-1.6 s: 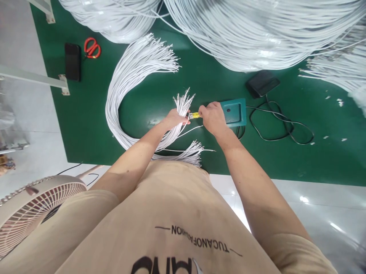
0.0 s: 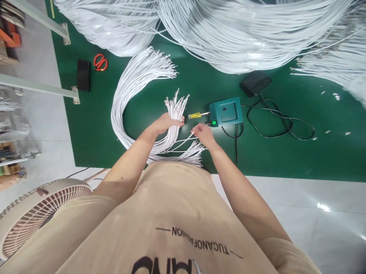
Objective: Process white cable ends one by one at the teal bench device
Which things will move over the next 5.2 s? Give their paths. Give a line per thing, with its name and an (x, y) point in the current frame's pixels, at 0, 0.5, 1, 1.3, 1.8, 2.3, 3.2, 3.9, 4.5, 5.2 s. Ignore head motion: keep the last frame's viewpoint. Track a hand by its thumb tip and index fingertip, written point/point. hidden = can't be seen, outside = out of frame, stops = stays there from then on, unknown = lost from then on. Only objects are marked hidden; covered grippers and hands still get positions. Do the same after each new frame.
left hand: (183, 125)/(183, 118) (184, 124)/(181, 119) (183, 124)/(180, 119) (184, 124)/(181, 120) (182, 123)/(181, 116) (182, 125)/(184, 113) (189, 121)/(190, 113) (188, 121)/(188, 113) (188, 121)/(188, 113) (188, 124)/(187, 116)
right hand: (192, 130)/(192, 132) (184, 121)/(184, 121) (183, 118)/(184, 119) (186, 114)/(182, 115) (183, 117)/(184, 118) (186, 116)/(185, 117) (199, 113)/(194, 114) (186, 115)/(188, 118) (194, 115)/(193, 117) (207, 110)/(210, 97)

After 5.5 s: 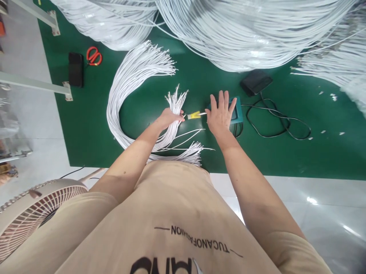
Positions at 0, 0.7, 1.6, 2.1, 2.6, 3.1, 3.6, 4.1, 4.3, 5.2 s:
single white cable: hidden hidden hidden hidden hidden hidden (180, 124) (181, 131) (183, 139) hidden
left hand: (185, 120)/(183, 114) (183, 123)/(183, 113) (186, 121)/(187, 113) (187, 122)/(186, 116) (188, 121)/(187, 115) (185, 121)/(184, 113) (183, 123)/(180, 114) (182, 122)/(181, 116) (184, 122)/(181, 118) (183, 124)/(179, 120)
right hand: (206, 109)/(210, 95) (182, 116)/(184, 118) (197, 115)/(195, 113) (196, 113)/(195, 116) (197, 113)/(195, 108) (207, 109)/(211, 94) (183, 114)/(184, 119) (190, 125)/(191, 128) (196, 136)/(196, 136) (183, 115)/(184, 117)

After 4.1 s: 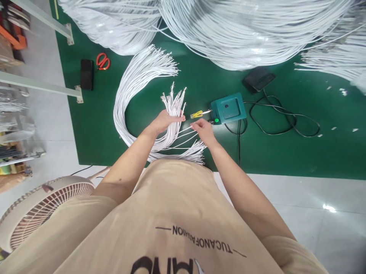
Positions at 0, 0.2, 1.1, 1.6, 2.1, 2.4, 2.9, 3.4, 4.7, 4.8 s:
single white cable: (184, 129) (186, 137) hidden hidden hidden hidden hidden hidden hidden hidden
left hand: (184, 119)/(183, 114) (186, 119)/(184, 116) (185, 121)/(182, 118) (186, 122)/(184, 113) (184, 127)/(187, 113) (184, 126)/(188, 115) (190, 119)/(190, 111) (190, 121)/(190, 114) (188, 121)/(187, 115) (187, 120)/(187, 112)
right hand: (192, 124)/(193, 126) (198, 134)/(198, 134) (185, 113)/(186, 115) (185, 115)/(186, 115) (189, 118)/(188, 121) (185, 118)/(187, 121) (198, 113)/(195, 112) (197, 113)/(194, 116) (207, 107)/(209, 95) (204, 107)/(202, 100)

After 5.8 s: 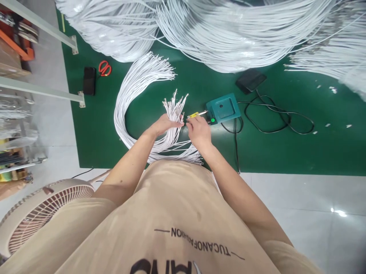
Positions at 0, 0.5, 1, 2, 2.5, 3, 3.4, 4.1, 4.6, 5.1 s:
left hand: (183, 126)/(182, 118) (183, 125)/(181, 122) (183, 124)/(180, 122) (181, 124)/(179, 122) (181, 123)/(179, 121) (183, 125)/(185, 115) (184, 124)/(186, 116) (185, 118)/(185, 111) stops
right hand: (188, 125)/(187, 124) (183, 117)/(186, 119) (187, 117)/(186, 118) (183, 118)/(184, 118) (186, 116)/(184, 117) (186, 119)/(183, 123) (195, 116)/(193, 115) (197, 111)/(194, 112) (196, 110)/(193, 112) (205, 103)/(205, 95)

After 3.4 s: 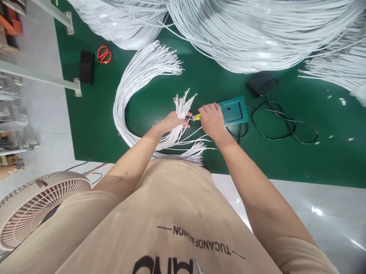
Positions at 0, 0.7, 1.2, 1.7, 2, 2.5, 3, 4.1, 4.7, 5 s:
left hand: (189, 124)/(191, 115) (189, 117)/(190, 109) (191, 119)/(191, 111) (190, 117)/(190, 110) (187, 116)/(187, 107) (186, 119)/(186, 112) (185, 117)/(181, 112) (186, 122)/(181, 115) stops
right hand: (201, 116)/(198, 115) (203, 111)/(199, 112) (202, 110)/(199, 111) (213, 104)/(213, 95) (189, 120)/(185, 118) (181, 129)/(182, 125) (178, 131)/(179, 130) (186, 112)/(187, 114) stops

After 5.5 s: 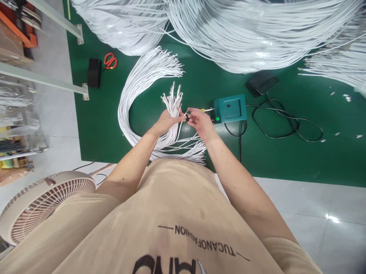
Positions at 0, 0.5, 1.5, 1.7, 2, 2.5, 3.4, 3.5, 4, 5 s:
single white cable: (180, 126) (180, 126) (187, 125) (187, 125) (188, 127) (187, 127) (179, 145) (179, 146) hidden hidden
left hand: (187, 119)/(182, 114) (187, 118)/(182, 114) (191, 117)/(191, 109) (192, 117)/(192, 109) (193, 118)/(193, 110) (194, 118)/(192, 112) (188, 119)/(188, 113) (188, 119)/(187, 113) (189, 121)/(185, 116) (187, 118)/(181, 114)
right hand: (191, 113)/(188, 110) (189, 115)/(188, 116) (202, 111)/(200, 111) (202, 110)/(200, 110) (204, 110)/(200, 110) (210, 108)/(214, 96) (186, 140)/(184, 143) (185, 139)/(186, 143) (187, 110)/(188, 113) (188, 111)/(188, 112)

